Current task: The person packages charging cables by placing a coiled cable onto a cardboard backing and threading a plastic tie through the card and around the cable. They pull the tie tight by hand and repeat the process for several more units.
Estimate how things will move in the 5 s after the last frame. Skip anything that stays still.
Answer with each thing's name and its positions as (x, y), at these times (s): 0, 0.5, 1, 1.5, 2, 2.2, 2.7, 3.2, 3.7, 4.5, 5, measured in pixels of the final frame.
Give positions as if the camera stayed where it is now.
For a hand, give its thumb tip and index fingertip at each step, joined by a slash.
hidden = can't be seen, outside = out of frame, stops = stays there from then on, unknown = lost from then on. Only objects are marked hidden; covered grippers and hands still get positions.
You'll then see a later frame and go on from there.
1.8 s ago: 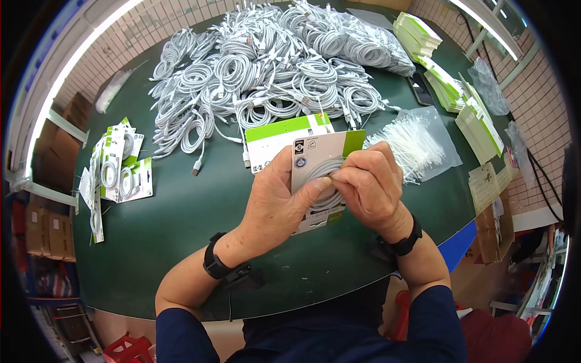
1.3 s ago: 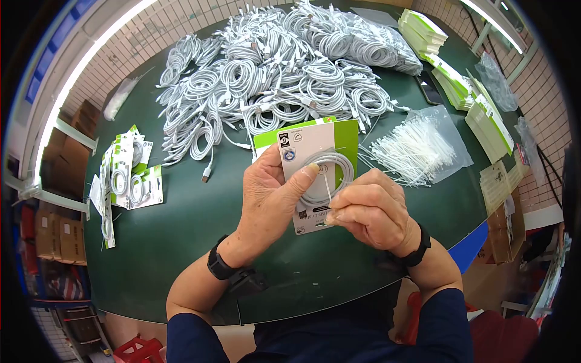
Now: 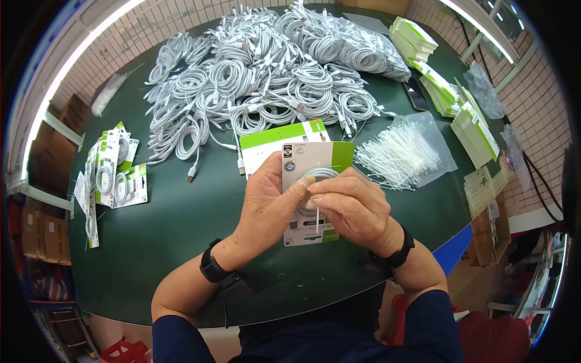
green and white card with coiled cable: (314, 191) (317, 197) (315, 193) (315, 194) (315, 193) (315, 193) (316, 194) (316, 197) (314, 199) (322, 209) (322, 212)
white zip tie: (318, 214) (336, 158) (328, 173) (325, 175) (324, 175) (324, 176) (324, 177) (324, 183) (325, 188) (325, 206) (330, 179)
left hand: (311, 178)/(310, 157) (317, 184)/(314, 163) (312, 182)/(309, 162) (314, 182)/(310, 161) (313, 182)/(309, 160) (312, 182)/(308, 160) (313, 183)/(309, 160) (314, 185)/(308, 168) (317, 187)/(311, 160) (327, 209)/(315, 176) (325, 214)/(318, 186)
right hand: (313, 203)/(319, 197) (329, 172)/(331, 163) (333, 199)/(324, 185) (330, 188)/(329, 186) (331, 187)/(331, 184) (330, 187)/(331, 185) (330, 187)/(329, 185) (331, 180)/(330, 174) (331, 184)/(331, 177) (326, 181)/(320, 185) (327, 165)/(338, 165)

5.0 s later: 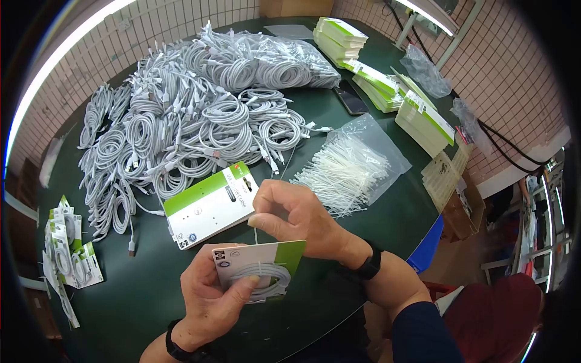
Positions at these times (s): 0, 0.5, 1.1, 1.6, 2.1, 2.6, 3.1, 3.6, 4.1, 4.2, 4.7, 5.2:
green and white card with coiled cable: (259, 274) (253, 282) (236, 246) (234, 247) (237, 239) (235, 234) (82, 216) (57, 277) stops
white zip tie: (256, 239) (255, 243) (223, 228) (225, 229) (227, 218) hidden hidden hidden hidden hidden hidden hidden
coiled white charging cable: (123, 213) (123, 213) (123, 213) (123, 213) (123, 213) (123, 213) (123, 213) (123, 213) (113, 215) (103, 226) (211, 213) (221, 222)
left hand: (257, 284)/(242, 254) (258, 283)/(237, 262) (225, 243)/(205, 207) (226, 243)/(192, 198) (228, 248)/(203, 208) (222, 244)/(207, 217) (58, 243)/(57, 237) (106, 240)/(101, 231) (117, 215)/(114, 219) (87, 222)/(99, 222) (209, 235)/(190, 202) (174, 219)/(204, 209)
right hand: (249, 225)/(263, 220) (252, 226)/(265, 225) (242, 237)/(248, 203) (242, 240)/(249, 204) (246, 229)/(253, 196) (257, 216)/(247, 191) (246, 237)/(236, 204) (243, 241)/(234, 231) (243, 246)/(238, 239) (240, 249)/(236, 243) (221, 308)/(214, 292) (251, 213)/(233, 228)

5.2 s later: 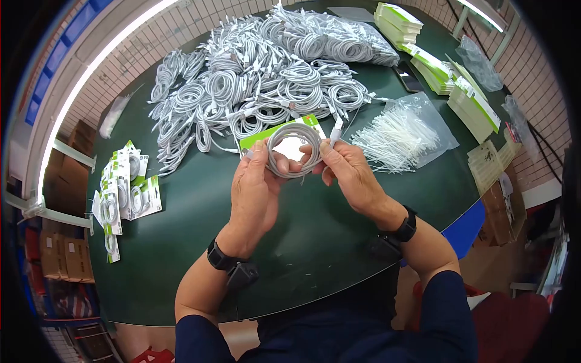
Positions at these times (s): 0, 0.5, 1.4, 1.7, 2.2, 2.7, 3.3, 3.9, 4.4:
coiled white charging cable: (294, 151) (288, 159) (290, 178) (294, 178) (300, 184) (298, 171) (303, 153) (301, 151) (316, 162)
left hand: (257, 141)/(282, 138) (245, 137)/(269, 129) (283, 163)/(291, 157) (297, 174)/(299, 158) (292, 180)/(289, 167) (295, 167)/(288, 122) (319, 186)/(330, 148) (315, 175)/(318, 165) (311, 183)/(326, 172)
right hand: (321, 143)/(303, 158) (306, 159)/(298, 173) (301, 171)/(300, 185) (300, 174)/(307, 188) (304, 185)/(309, 193) (306, 173)/(310, 183) (320, 149)/(307, 149) (325, 147)/(312, 123) (318, 180)/(313, 154)

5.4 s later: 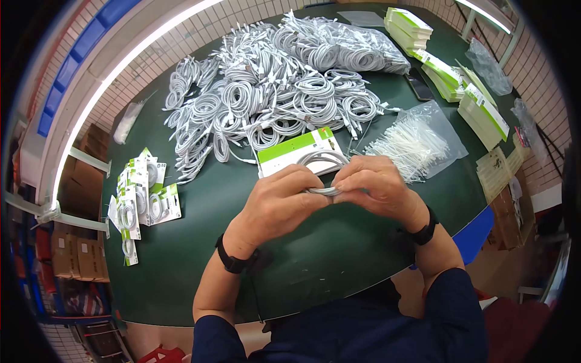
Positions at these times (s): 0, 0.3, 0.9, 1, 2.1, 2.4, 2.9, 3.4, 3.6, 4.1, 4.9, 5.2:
coiled white charging cable: (323, 172) (337, 145) (347, 134) (350, 128) (309, 184) (305, 197) (312, 170) (312, 171) (310, 174) (310, 177) (310, 171) (308, 169)
green and white backing card: (300, 155) (305, 156) (302, 149) (302, 142) (299, 215) (305, 213) (309, 182) (310, 177) (309, 180) (311, 185) (315, 178) (316, 164)
left hand: (316, 204)/(324, 198) (303, 174)/(299, 140) (291, 166)/(290, 142) (282, 155)/(284, 141) (285, 209)/(316, 216) (299, 225)/(307, 216) (313, 202)/(318, 186) (314, 177)/(316, 176) (309, 178)/(307, 172) (307, 178)/(309, 175) (303, 181)/(305, 170) (306, 180)/(310, 167)
right hand: (338, 199)/(342, 186) (344, 173)/(353, 163) (352, 156)/(358, 143) (356, 151)/(366, 139) (317, 209)/(320, 199) (319, 220)/(318, 210) (325, 200)/(325, 190) (324, 200)/(322, 188) (323, 204)/(318, 192) (323, 203)/(317, 190) (322, 197)/(314, 189) (322, 194)/(314, 191)

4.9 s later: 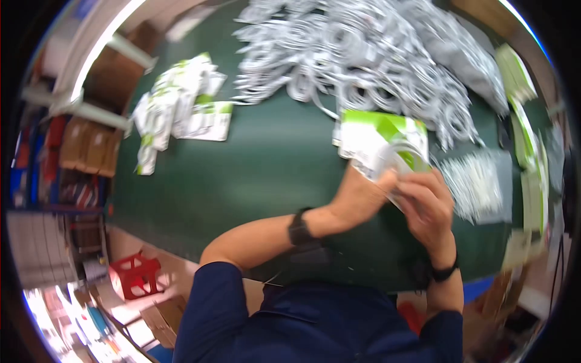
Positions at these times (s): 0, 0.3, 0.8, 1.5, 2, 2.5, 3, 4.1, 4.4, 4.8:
coiled white charging cable: (402, 164) (403, 161) (405, 161) (400, 160) (386, 142) (405, 161) (414, 169) (385, 182) (386, 222) (432, 289)
green and white backing card: (393, 168) (393, 158) (395, 159) (393, 158) (390, 148) (403, 164) (411, 171) (388, 172) (396, 198) (399, 256)
white zip tie: hidden hidden hidden hidden hidden hidden hidden (460, 165) (466, 167) (452, 193)
left hand: (391, 169)/(395, 159) (394, 171)/(400, 158) (393, 169)/(400, 156) (395, 161)/(392, 152) (385, 143)/(380, 125) (396, 164)/(402, 148) (403, 175)/(401, 162) (377, 186)/(378, 172) (384, 208)/(393, 190) (376, 253)/(402, 248)
right hand: (400, 195)/(402, 187) (402, 193)/(401, 189) (403, 188)/(399, 185) (400, 193)/(406, 184) (457, 167)/(462, 157) (455, 170)/(457, 163) (457, 160)/(458, 158) (471, 169)/(471, 159) (469, 178)/(473, 170) (457, 207)/(466, 200)

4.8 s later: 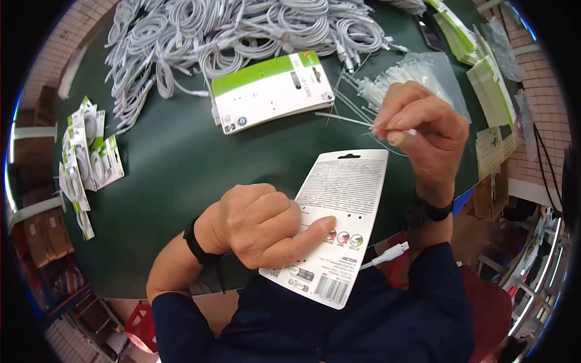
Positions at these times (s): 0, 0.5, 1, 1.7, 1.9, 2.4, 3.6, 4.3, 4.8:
coiled white charging cable: (390, 253) (387, 260) (387, 263) (388, 263) (387, 263) (387, 260) (268, 82) (280, 92) (294, 95)
green and white backing card: (329, 227) (331, 235) (333, 239) (332, 239) (332, 239) (331, 238) (269, 75) (275, 87) (286, 92)
white zip tie: (365, 123) (342, 184) (332, 193) (333, 195) (332, 196) (328, 209) (284, 157) (302, 160) (294, 155)
left hand: (302, 230)/(325, 220) (309, 237)/(332, 225) (310, 242)/(337, 231) (309, 240)/(337, 230) (309, 241)/(338, 230) (315, 235)/(337, 224) (257, 85)/(247, 66) (271, 96)/(263, 83) (280, 104)/(260, 78)
right hand: (382, 140)/(392, 127) (369, 189)/(373, 171) (350, 196)/(356, 177) (348, 196)/(354, 181) (342, 199)/(348, 185) (334, 214)/(335, 205) (300, 140)/(280, 133) (296, 135)/(290, 130) (290, 135)/(293, 132)

